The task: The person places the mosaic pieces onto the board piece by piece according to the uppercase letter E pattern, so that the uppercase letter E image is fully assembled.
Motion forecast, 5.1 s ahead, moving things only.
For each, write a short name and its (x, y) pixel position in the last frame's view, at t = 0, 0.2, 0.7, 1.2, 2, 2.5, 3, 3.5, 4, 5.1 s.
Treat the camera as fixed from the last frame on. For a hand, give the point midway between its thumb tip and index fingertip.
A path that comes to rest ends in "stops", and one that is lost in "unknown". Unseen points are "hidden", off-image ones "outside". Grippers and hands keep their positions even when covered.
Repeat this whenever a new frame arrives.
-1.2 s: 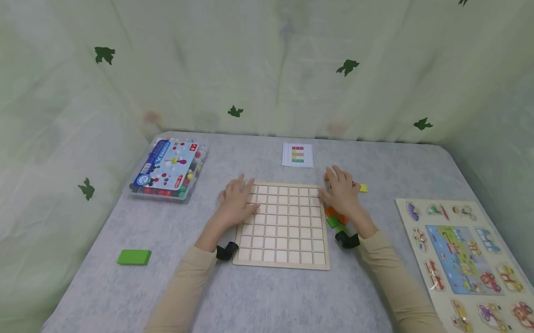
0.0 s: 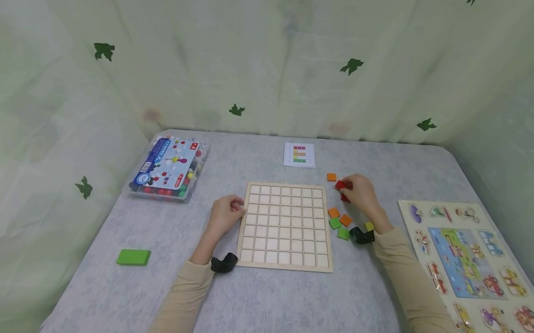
red square tile: (340, 185) (337, 186) (313, 190) (292, 195) (281, 199) stops
red square tile: (344, 197) (344, 197) (344, 197) (344, 197) (344, 197) (344, 197) (344, 197) (344, 197) (345, 196) (311, 194)
right hand: (334, 186) (331, 186) (305, 191) (285, 196) (273, 199) (282, 195) (316, 189) (334, 193) (337, 195) (300, 195)

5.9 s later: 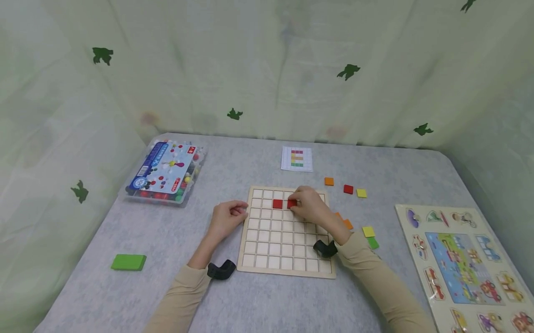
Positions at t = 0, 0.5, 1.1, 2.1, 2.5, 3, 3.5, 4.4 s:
red square tile: (348, 189) (348, 189) (348, 189) (348, 189) (348, 189) (345, 190) (323, 197) (303, 204)
right hand: (281, 203) (277, 204) (301, 195) (338, 189) (339, 189) (336, 190) (314, 197) (292, 204)

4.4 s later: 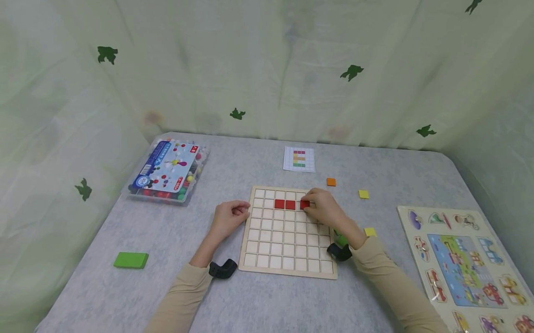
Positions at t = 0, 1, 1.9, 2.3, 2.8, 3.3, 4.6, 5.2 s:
yellow square tile: (364, 194) (364, 194) (364, 193) (364, 192) (363, 193) (359, 196) (300, 208) (285, 213)
right hand: (294, 204) (290, 204) (338, 190) (351, 190) (354, 193) (353, 196) (291, 209) (276, 213)

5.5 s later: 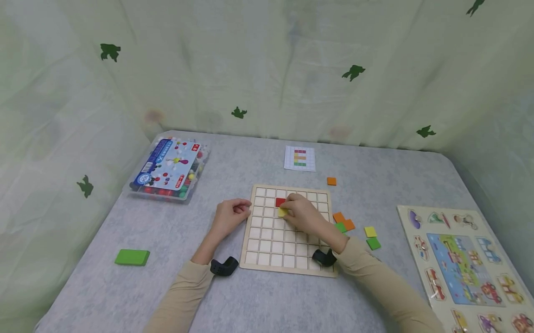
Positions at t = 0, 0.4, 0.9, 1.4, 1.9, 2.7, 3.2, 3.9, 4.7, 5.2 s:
orange square tile: (339, 217) (339, 217) (339, 217) hidden hidden (339, 216) (337, 211) (302, 217) (282, 224) (278, 223)
right hand: (273, 213) (271, 213) (273, 212) (298, 209) (321, 210) (328, 218) (328, 211) (292, 217) (272, 223) (269, 223)

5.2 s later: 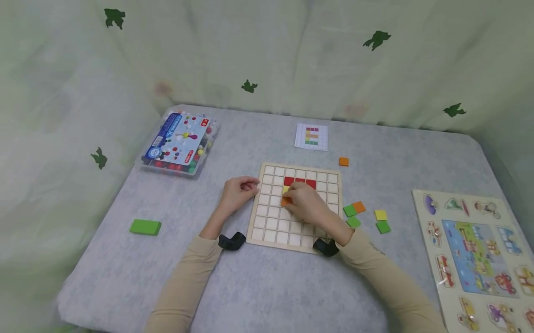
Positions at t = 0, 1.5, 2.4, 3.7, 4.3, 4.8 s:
orange square tile: (359, 207) (358, 207) (360, 209) (332, 204) (300, 205) (299, 204)
right hand: (276, 202) (347, 203) (352, 207) (323, 204) (293, 205) (289, 204)

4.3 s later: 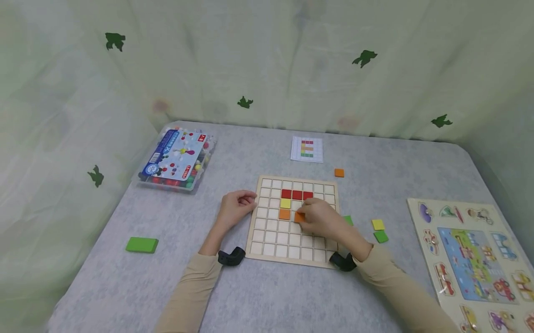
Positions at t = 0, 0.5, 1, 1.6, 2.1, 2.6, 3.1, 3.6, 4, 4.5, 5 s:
orange square tile: (339, 172) (339, 172) (339, 172) (339, 172) (339, 172) (339, 172) (340, 174) (339, 186) (324, 202) (314, 215) (307, 217)
right hand: (292, 218) (287, 216) (289, 211) (320, 181) (331, 174) (332, 173) (331, 174) (328, 186) (315, 204) (303, 216) (299, 217)

